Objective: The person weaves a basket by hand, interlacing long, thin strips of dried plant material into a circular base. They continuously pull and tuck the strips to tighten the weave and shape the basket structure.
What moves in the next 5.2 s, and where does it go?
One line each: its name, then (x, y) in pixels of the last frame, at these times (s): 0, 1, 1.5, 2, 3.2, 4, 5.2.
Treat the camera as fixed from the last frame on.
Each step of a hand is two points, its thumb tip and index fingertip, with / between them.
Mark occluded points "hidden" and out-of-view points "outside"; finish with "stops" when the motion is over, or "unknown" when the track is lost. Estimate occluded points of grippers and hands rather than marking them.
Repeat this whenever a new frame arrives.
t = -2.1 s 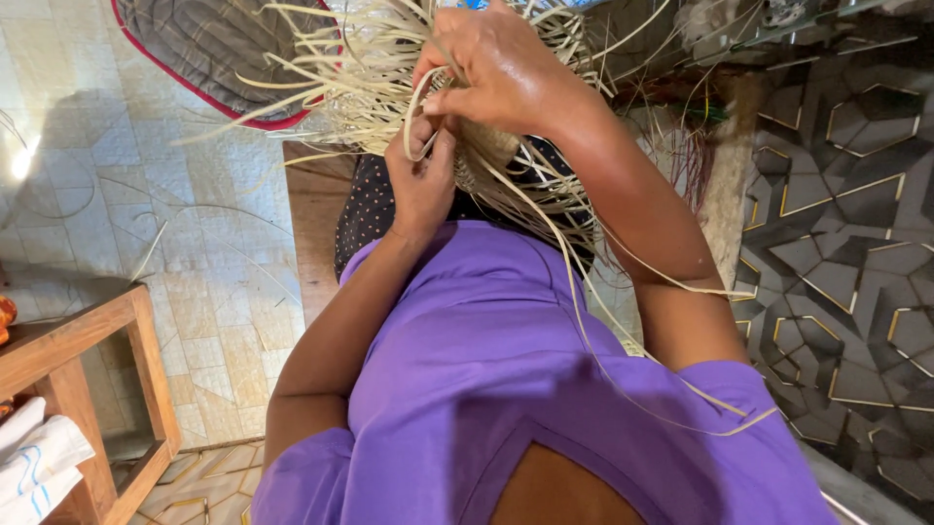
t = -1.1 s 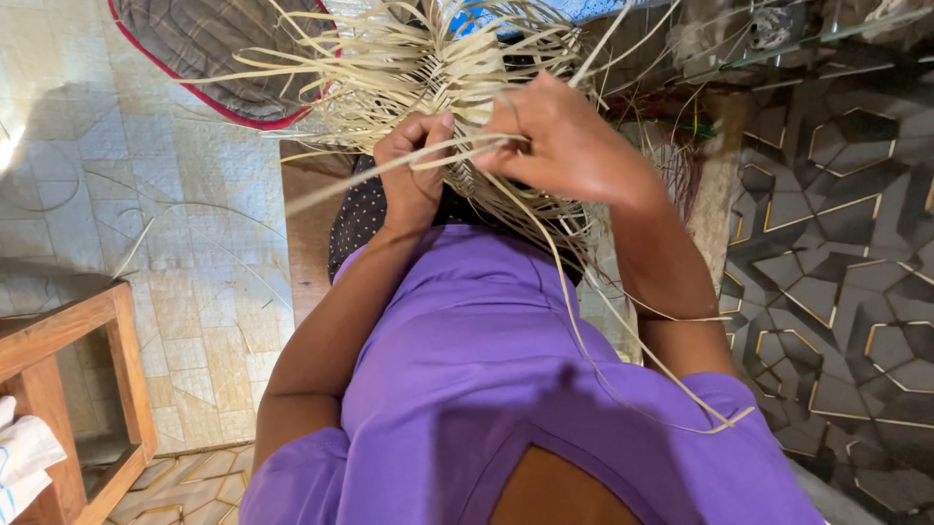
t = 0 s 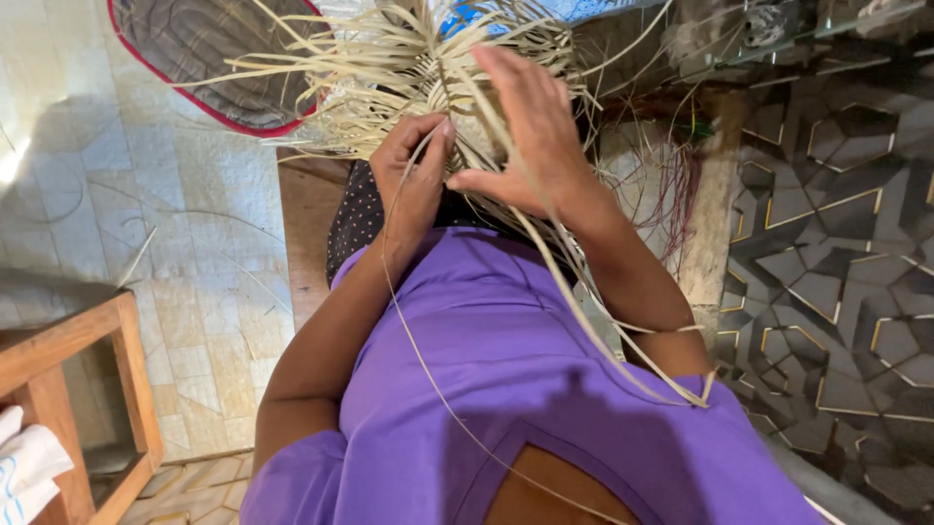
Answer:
partly woven straw basket: (452, 90) (458, 74) (458, 74) (454, 84) (442, 106) (426, 109) (400, 113)
left hand: (444, 124)/(450, 126) (123, 220)/(98, 246) outside/(206, 20) (436, 75)/(425, 40) (405, 152)/(399, 70) (404, 77)/(393, 74) (369, 87)/(377, 79)
right hand: (444, 183)/(472, 56) (630, 281)/(612, 254) (634, 67)/(654, 8) unknown

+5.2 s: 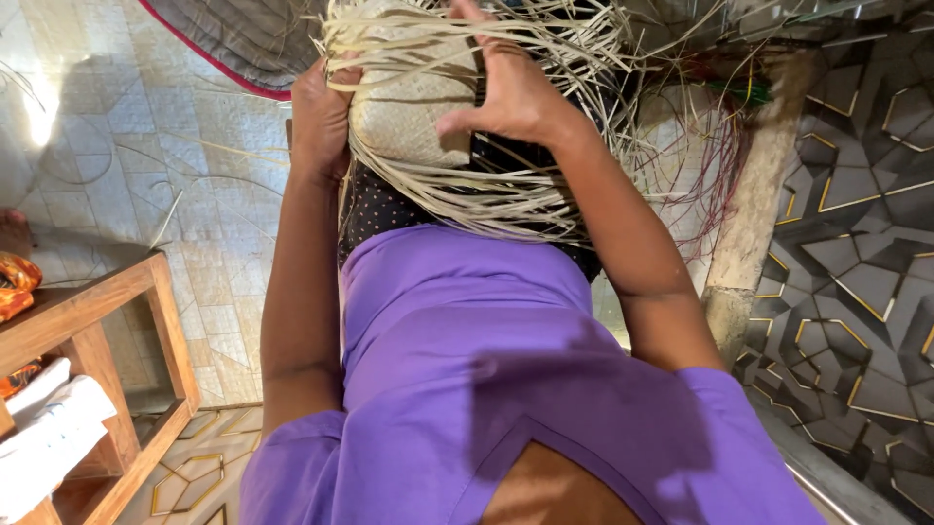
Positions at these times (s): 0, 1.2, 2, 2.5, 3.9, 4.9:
partly woven straw basket: (406, 90) (442, 91) (461, 62) (445, 63) (438, 65) (479, 72)
left hand: (366, 66)/(376, 55) (413, 106)/(433, 61) (423, 49)/(427, 97) (399, 49)/(409, 96) (363, 70)/(399, 64) (434, 85)/(438, 125)
right hand: (431, 131)/outside (631, 199)/(622, 149) (477, 231)/(493, 179) (500, 199)/(485, 179) (512, 173)/(495, 89) (766, 213)/(847, 152)

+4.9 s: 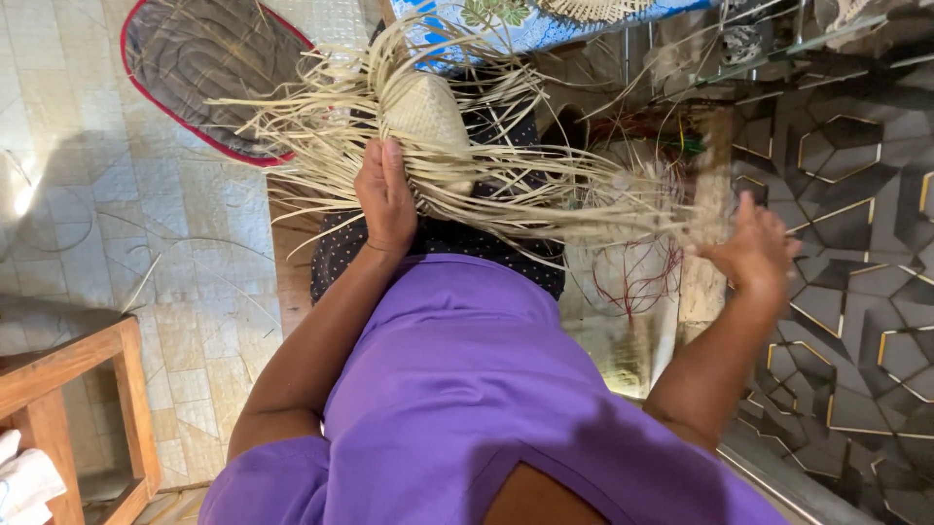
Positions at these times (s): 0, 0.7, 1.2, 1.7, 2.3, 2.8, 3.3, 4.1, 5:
partly woven straw basket: (420, 131) (460, 121) (483, 119) (502, 121) (486, 118) (524, 99) (439, 109) (479, 101) (477, 114)
left hand: (387, 145)/(392, 176) (458, 125)/(459, 127) (462, 190)/(451, 133) (423, 35)/(428, 64) (393, 222)/(363, 131) unknown
right hand: (684, 239)/(738, 185) (501, 159)/(512, 155) (547, 174)/(538, 179) (552, 198)/(545, 200) (560, 152)/(554, 157) (585, 166)/(605, 147) (478, 156)/(479, 162) (507, 162)/(508, 167) (481, 180)/(512, 195)

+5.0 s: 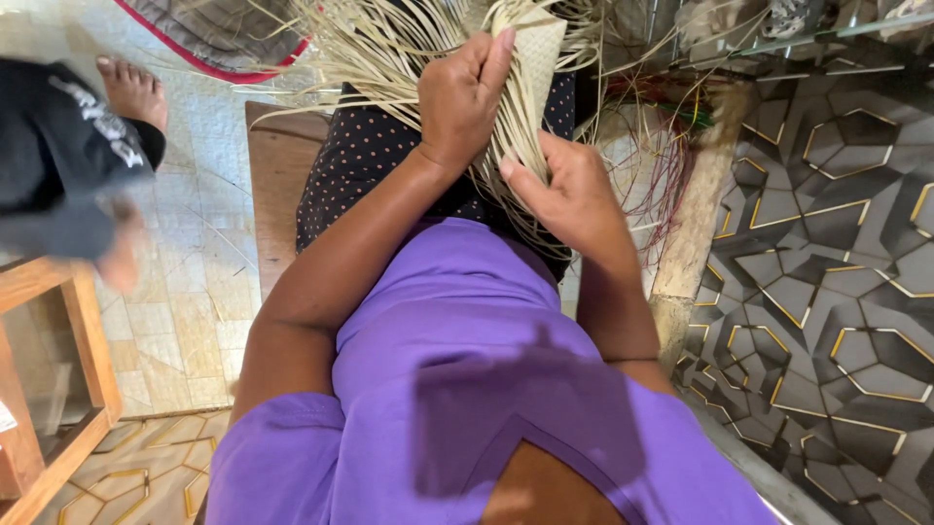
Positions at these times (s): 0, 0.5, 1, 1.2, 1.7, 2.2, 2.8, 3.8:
partly woven straw basket: (511, 76) (501, 59) (512, 74) (517, 64) (518, 64) (519, 73) (519, 67) (508, 63)
left hand: (506, 40)/(487, 90) (512, 49)/(498, 92) (502, 32)/(503, 71) (499, 34)/(489, 21) (494, 79)/(491, 86) (506, 87)/(501, 98) (515, 96)/(505, 110) (497, 90)/(494, 107)

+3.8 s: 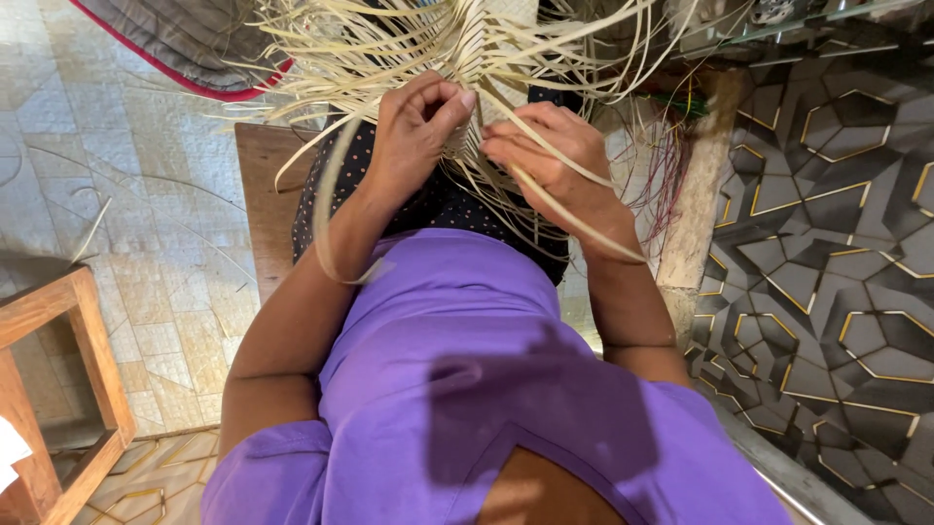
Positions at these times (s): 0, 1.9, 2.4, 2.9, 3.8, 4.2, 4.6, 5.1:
partly woven straw basket: (479, 70) (471, 59) (493, 65) (484, 56) (479, 59) (486, 57) (478, 46) (495, 59)
left hand: (470, 97)/(469, 114) (463, 109)/(458, 117) (494, 124)/(485, 129) (476, 85)/(467, 101) (473, 96)/(461, 85) (477, 90)/(469, 97) (474, 88)/(477, 88) (481, 81)/(476, 89)
right hand: (486, 146)/(482, 144) outside unknown

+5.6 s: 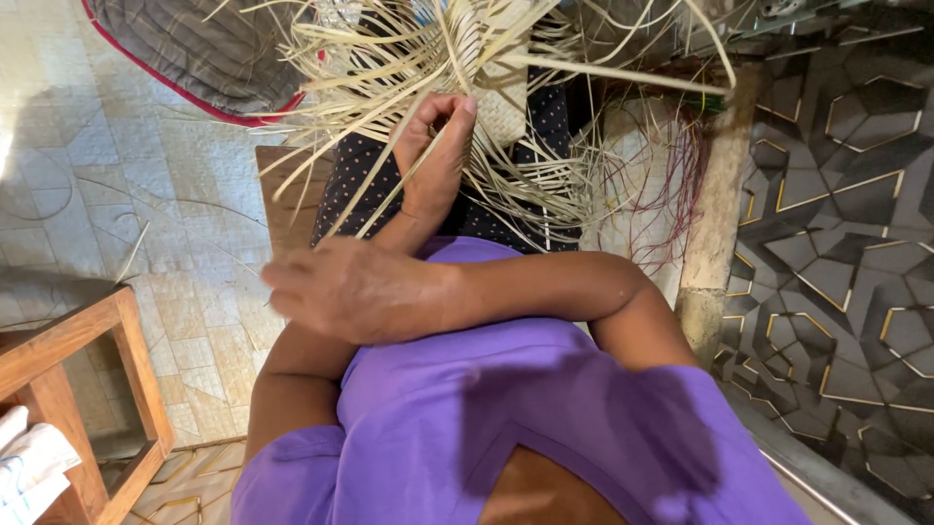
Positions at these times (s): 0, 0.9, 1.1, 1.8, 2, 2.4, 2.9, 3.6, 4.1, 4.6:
partly woven straw basket: (479, 76) (453, 57) (465, 57) (454, 54) (445, 54) (453, 71) (458, 64) (438, 65) (451, 59) (446, 58)
left hand: (469, 101)/(475, 112) (424, 98)/(426, 96) (451, 68)/(445, 97) (449, 94)/(449, 106) (448, 94)/(442, 121) (444, 109)/(451, 114) (442, 97)/(440, 119) (438, 96)/(444, 100) (434, 90)/(440, 91) (436, 83)/(436, 95)
right hand: (298, 296)/(297, 302) (490, 87)/(483, 67) (495, 95)/(483, 67) (445, 91)/(441, 63) (413, 76)/(429, 79) (459, 132)/(453, 129) (514, 135)/(505, 136) (399, 63)/(414, 75) (456, 68)/(450, 58) (405, 46)/(440, 42)

